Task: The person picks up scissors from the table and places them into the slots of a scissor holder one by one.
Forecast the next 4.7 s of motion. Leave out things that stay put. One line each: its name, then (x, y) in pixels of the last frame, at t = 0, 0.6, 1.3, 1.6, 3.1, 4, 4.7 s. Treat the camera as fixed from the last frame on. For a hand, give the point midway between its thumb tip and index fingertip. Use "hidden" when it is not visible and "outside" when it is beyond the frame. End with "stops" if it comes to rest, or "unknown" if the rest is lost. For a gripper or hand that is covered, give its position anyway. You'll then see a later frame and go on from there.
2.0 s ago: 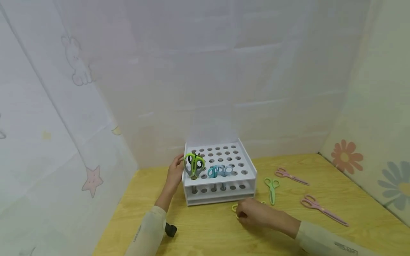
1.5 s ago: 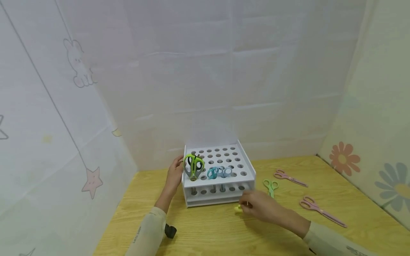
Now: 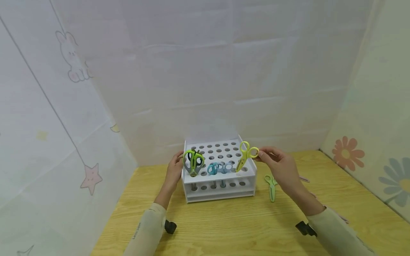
yellow scissors: (245, 156) (238, 157) (235, 165) (235, 166) (235, 170) stops
small pink scissors: (304, 179) (304, 179) (304, 179) (304, 179) (304, 179) (304, 179) (280, 168)
right hand: (263, 154) (251, 154) (248, 161) (247, 162) (249, 159) (277, 155) (288, 167)

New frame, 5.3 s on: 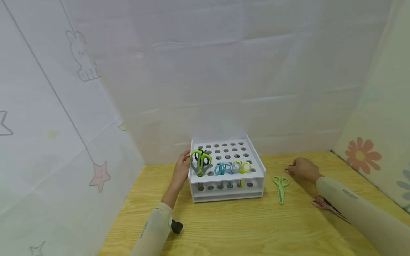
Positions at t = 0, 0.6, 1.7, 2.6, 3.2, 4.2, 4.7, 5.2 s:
small pink scissors: (289, 170) (291, 170) (289, 161) (262, 155) (251, 150) (244, 155) (243, 159) (242, 162)
right hand: (296, 169) (296, 170) (291, 154) (270, 139) (265, 135) (256, 147) (254, 153) (253, 157)

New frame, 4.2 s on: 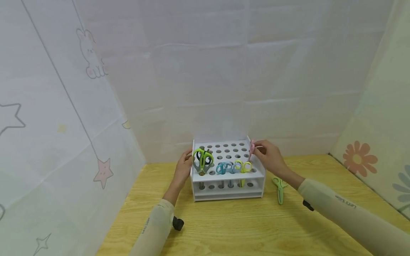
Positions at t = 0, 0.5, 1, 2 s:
right hand: (257, 148) (255, 154) (254, 157) unknown

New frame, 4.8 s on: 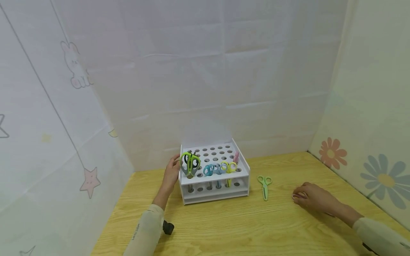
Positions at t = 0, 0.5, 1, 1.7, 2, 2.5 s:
large pink scissors: (306, 198) (302, 194) (289, 175) (268, 155) (261, 150) hidden
right hand: (298, 199) (295, 190) (287, 173) (269, 156) (262, 147) unknown

